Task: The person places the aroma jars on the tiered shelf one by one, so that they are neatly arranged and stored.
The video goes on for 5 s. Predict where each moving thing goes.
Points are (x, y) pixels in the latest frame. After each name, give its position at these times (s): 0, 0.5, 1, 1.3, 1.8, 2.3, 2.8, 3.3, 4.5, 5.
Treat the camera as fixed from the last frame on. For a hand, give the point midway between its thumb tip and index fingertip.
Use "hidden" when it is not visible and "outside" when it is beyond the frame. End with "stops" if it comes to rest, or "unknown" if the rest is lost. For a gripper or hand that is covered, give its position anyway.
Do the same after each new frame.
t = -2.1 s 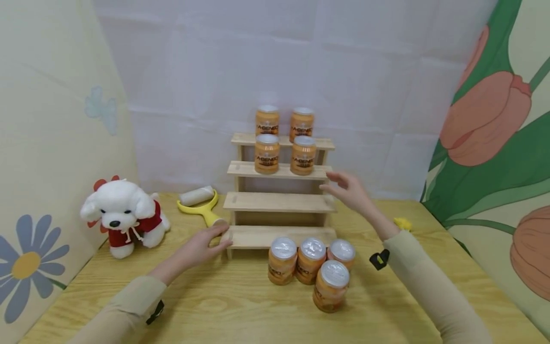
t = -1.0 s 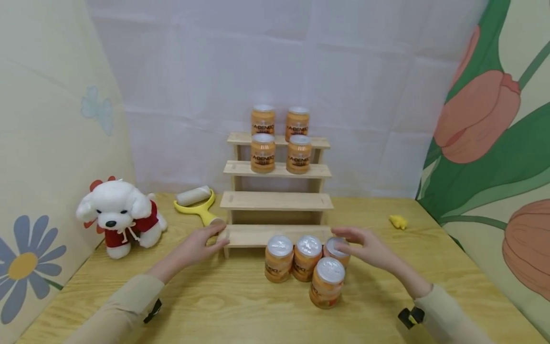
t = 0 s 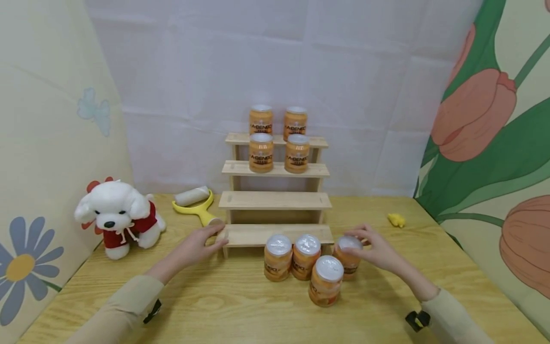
orange aroma jar: (347, 254) (347, 254) (348, 255) (350, 245) (338, 223) (317, 208) (298, 193) (276, 186) (263, 187) (262, 186)
right hand: (325, 242) (328, 244) (329, 244) (332, 235) (321, 212) (299, 196) (281, 182) (258, 175) (245, 175) (244, 174)

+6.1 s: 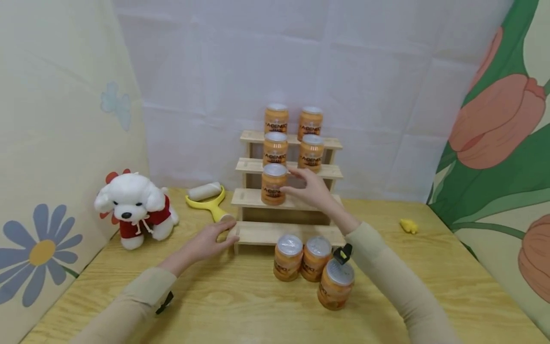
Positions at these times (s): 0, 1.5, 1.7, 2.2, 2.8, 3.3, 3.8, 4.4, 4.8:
orange aroma jar: (335, 284) (336, 283) (336, 283) (346, 280) (350, 272) (349, 271) (356, 260) (352, 230) (338, 214)
right hand: (267, 178) (312, 259) (314, 266) (328, 262) (333, 256) (329, 257) (338, 246) (333, 216) (323, 200)

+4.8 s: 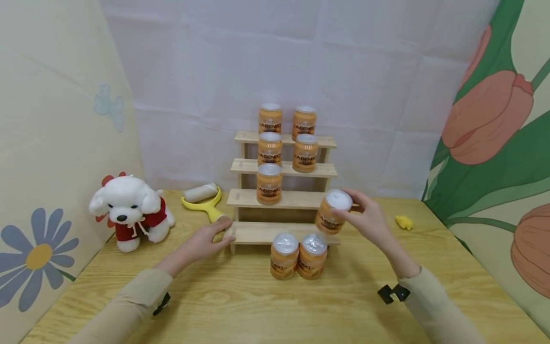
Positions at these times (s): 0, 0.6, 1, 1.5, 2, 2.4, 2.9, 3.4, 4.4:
orange aroma jar: (333, 212) (316, 196) (312, 191) (308, 188) stops
right hand: (317, 198) (300, 182) (296, 179) (294, 176) (293, 175) (293, 174) (292, 177) (298, 200) (287, 242)

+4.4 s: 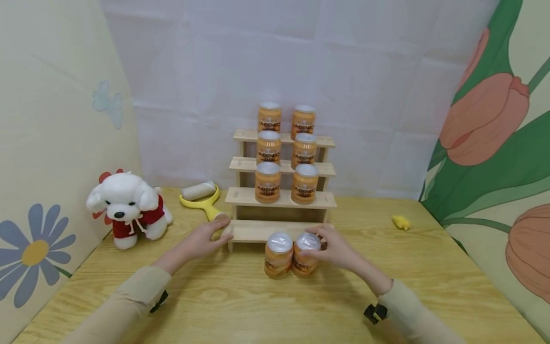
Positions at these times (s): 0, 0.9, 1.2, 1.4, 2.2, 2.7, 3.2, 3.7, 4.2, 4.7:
orange aroma jar: (306, 254) (297, 261) (297, 262) (298, 262) (307, 260) (311, 235) (307, 228) (307, 222) stops
right hand: (285, 241) (279, 245) (280, 247) (278, 250) (287, 248) (293, 221) (290, 215) (292, 210) stops

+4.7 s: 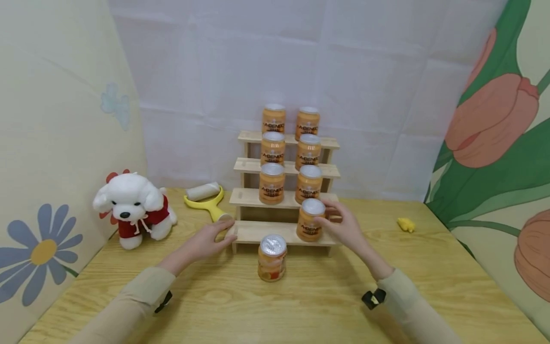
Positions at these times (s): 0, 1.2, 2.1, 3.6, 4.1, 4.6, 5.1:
orange aroma jar: (272, 258) (272, 258) (263, 266) (260, 268) (262, 270) (269, 244) (271, 229)
right hand: (299, 209) (269, 236) (243, 244) (238, 257) (241, 259) (252, 230) (252, 215)

